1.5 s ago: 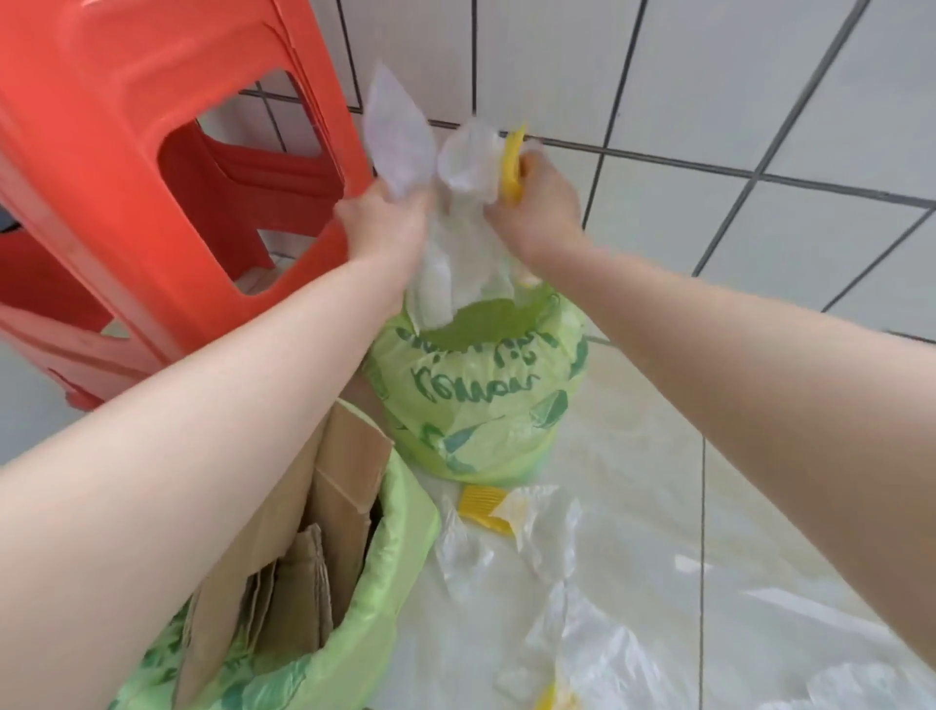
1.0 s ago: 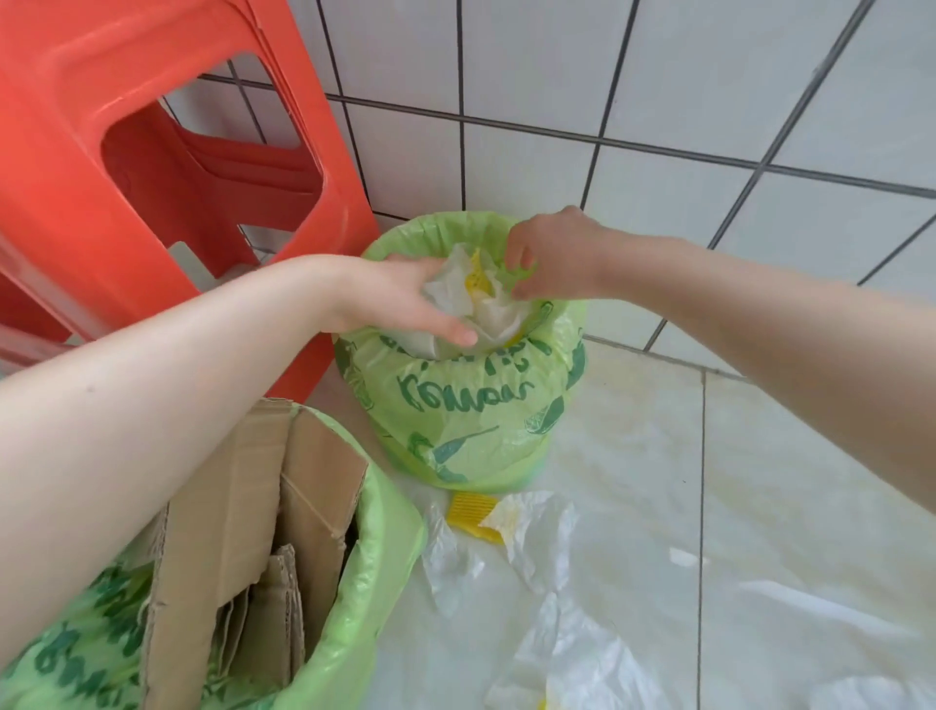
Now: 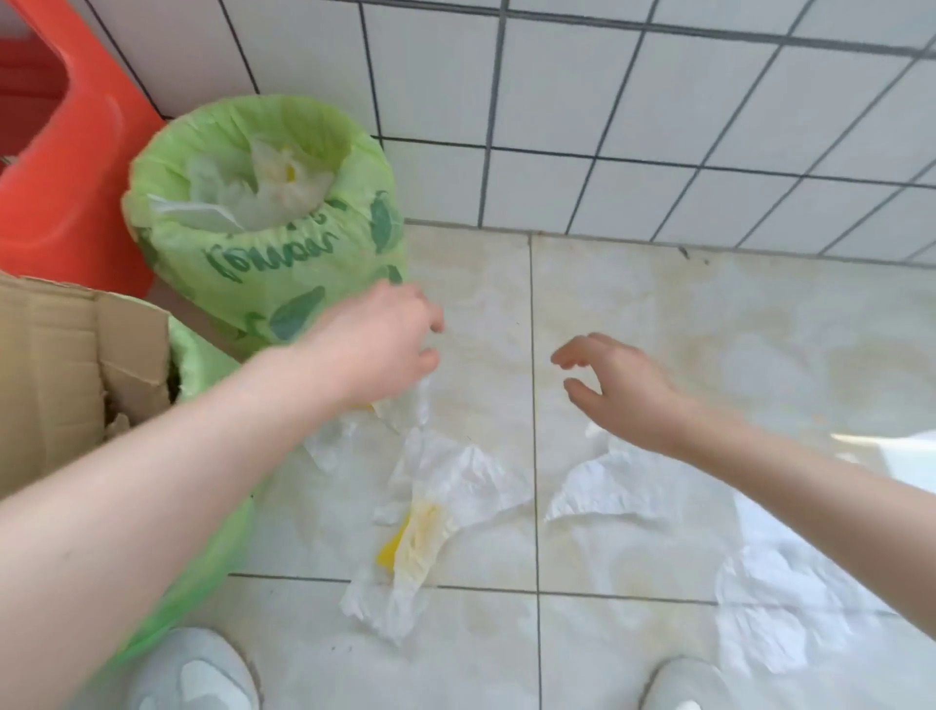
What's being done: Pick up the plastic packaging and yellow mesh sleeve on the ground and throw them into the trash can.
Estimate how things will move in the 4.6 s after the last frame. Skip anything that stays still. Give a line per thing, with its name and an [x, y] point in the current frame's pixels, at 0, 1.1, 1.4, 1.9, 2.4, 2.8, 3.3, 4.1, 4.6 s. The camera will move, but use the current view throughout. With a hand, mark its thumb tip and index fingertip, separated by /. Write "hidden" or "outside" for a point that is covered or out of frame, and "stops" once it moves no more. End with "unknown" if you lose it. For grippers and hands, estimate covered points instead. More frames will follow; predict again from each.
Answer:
clear plastic wrapper with yellow mesh sleeve: [424, 520] [465, 537] [477, 533] [472, 488] [459, 510] [459, 510] [459, 510] [435, 522] [431, 511]
crumpled clear plastic wrapper: [366, 422] [366, 422] [366, 422] [366, 422] [375, 416] [380, 428] [391, 436] [406, 395] [422, 390]
white plastic packaging piece: [614, 480] [614, 480] [614, 480] [614, 480] [577, 458] [566, 455] [554, 460] [481, 457] [477, 447]
small white plastic packaging piece: [775, 608] [775, 608] [764, 608] [759, 592] [634, 461] [615, 453] hidden hidden hidden
left hand: [439, 345]/[442, 320] [469, 539]/[449, 472] [468, 532]/[472, 510] [452, 453]/[469, 419] [363, 432]/[330, 432] [355, 479]/[352, 467] [342, 513]/[357, 453] [381, 381]/[352, 395] [436, 402]/[385, 369]
right hand: [568, 379]/[553, 359] [682, 622]/[722, 552] [729, 608]/[723, 592] [726, 529]/[728, 518] [606, 499]/[599, 449] [608, 495]/[587, 443] [602, 479]/[595, 463] [473, 539]/[445, 469] [445, 532]/[426, 453]

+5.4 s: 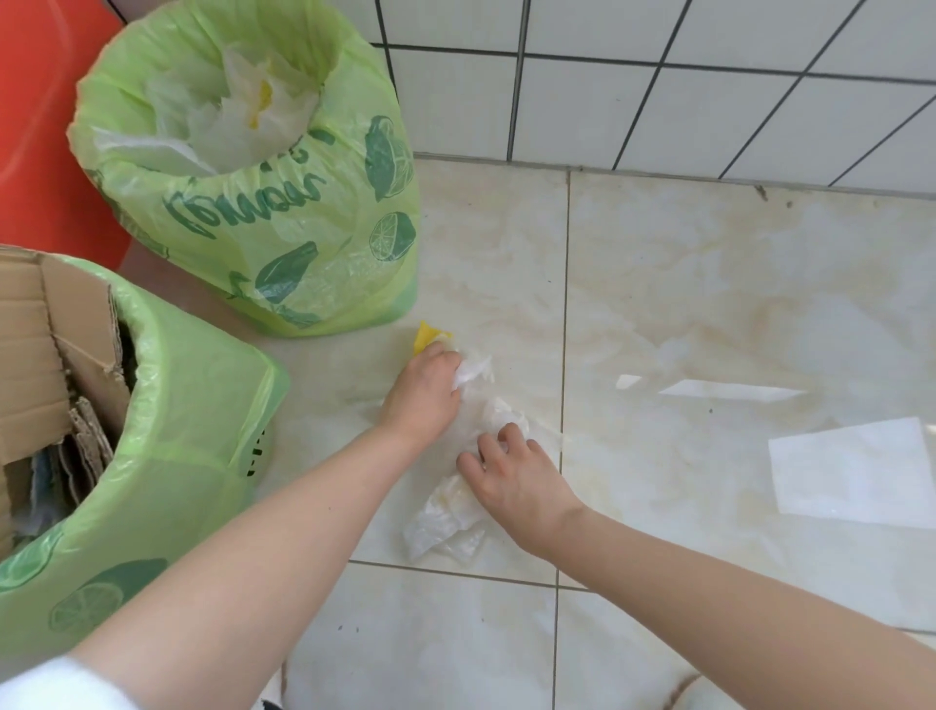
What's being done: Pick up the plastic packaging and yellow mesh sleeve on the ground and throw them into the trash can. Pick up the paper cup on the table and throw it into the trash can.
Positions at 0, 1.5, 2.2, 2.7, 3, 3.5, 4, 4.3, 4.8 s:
clear plastic wrapper with yellow mesh sleeve: [461, 505] outside [239, 105] [272, 150] [280, 149] [295, 154] [295, 154] hidden hidden
crumpled clear plastic wrapper: [465, 372] [158, 78] hidden hidden hidden hidden hidden hidden hidden
left hand: [445, 385]/[446, 384] outside/[145, 52] [259, 180]/[259, 118] [282, 213]/[282, 176] [270, 188]/[268, 159] [187, 56]/[226, 61] outside unknown
right hand: [544, 520]/[502, 482] [201, 10]/outside [209, 90]/[232, 14] [307, 160]/[313, 150] [293, 144]/[294, 133] [287, 61]/[276, 45] outside unknown

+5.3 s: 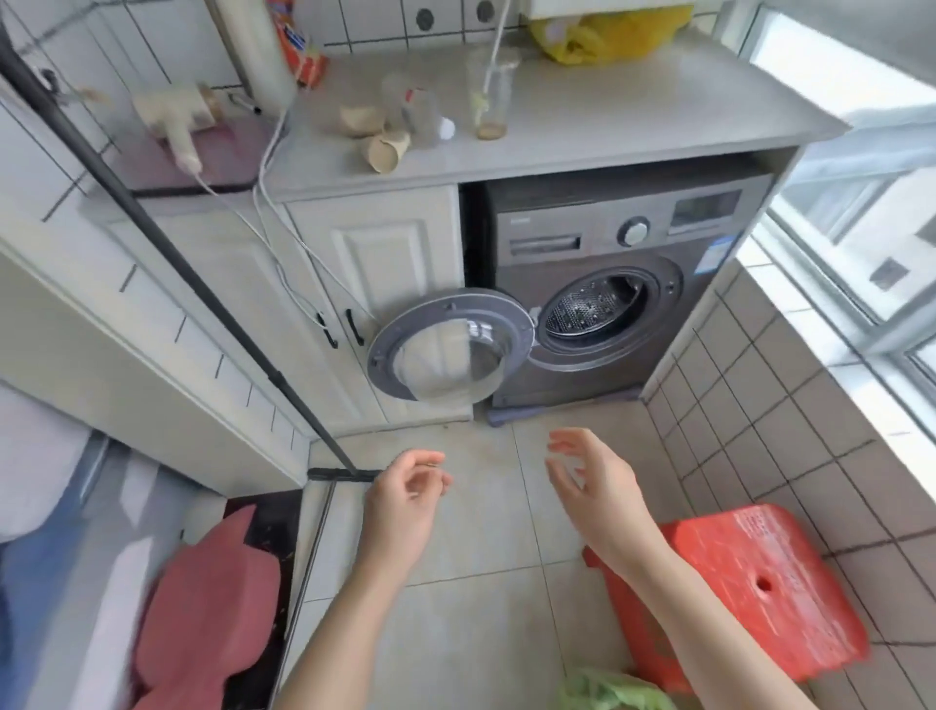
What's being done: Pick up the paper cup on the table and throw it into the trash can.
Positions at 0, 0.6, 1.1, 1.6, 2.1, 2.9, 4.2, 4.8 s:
crushed brown paper cup: [361, 120] [361, 120] [361, 120] [375, 125] [370, 117] [629, 442] outside outside
crushed brown paper cup: [386, 149] [386, 149] [386, 149] [377, 145] [406, 146] [660, 551] outside outside
left hand: [429, 480]/[442, 467] [362, 204]/[367, 194] [355, 133]/[356, 121] [374, 147]/[373, 117] [371, 127]/[368, 105] [615, 453]/[621, 428] outside outside
right hand: [553, 463]/[550, 439] [450, 176]/[449, 162] [406, 123]/[421, 126] [367, 133]/[405, 127] [403, 142]/[421, 126] [643, 552]/[690, 546] outside outside

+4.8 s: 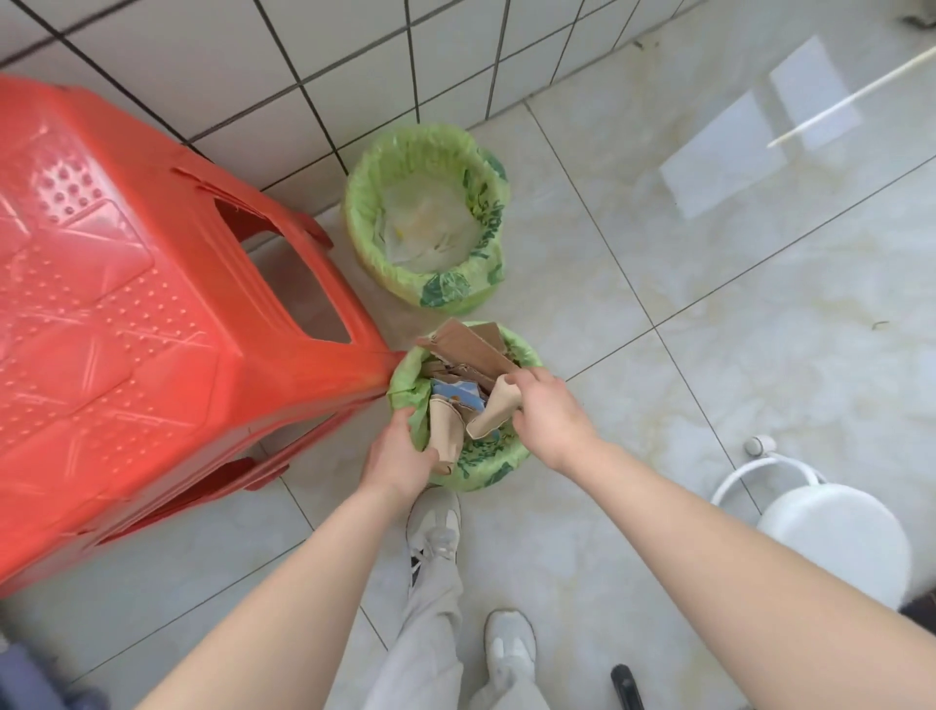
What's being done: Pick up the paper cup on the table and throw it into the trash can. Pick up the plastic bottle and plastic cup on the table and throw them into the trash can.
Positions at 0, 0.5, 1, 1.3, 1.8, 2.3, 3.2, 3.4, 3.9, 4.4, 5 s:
crushed brown paper cup: [496, 407] [504, 426] stops
left hand: [430, 450]/[411, 405] [410, 562]/[403, 516] unknown
right hand: [526, 411]/[510, 374] [567, 544]/[552, 495] unknown

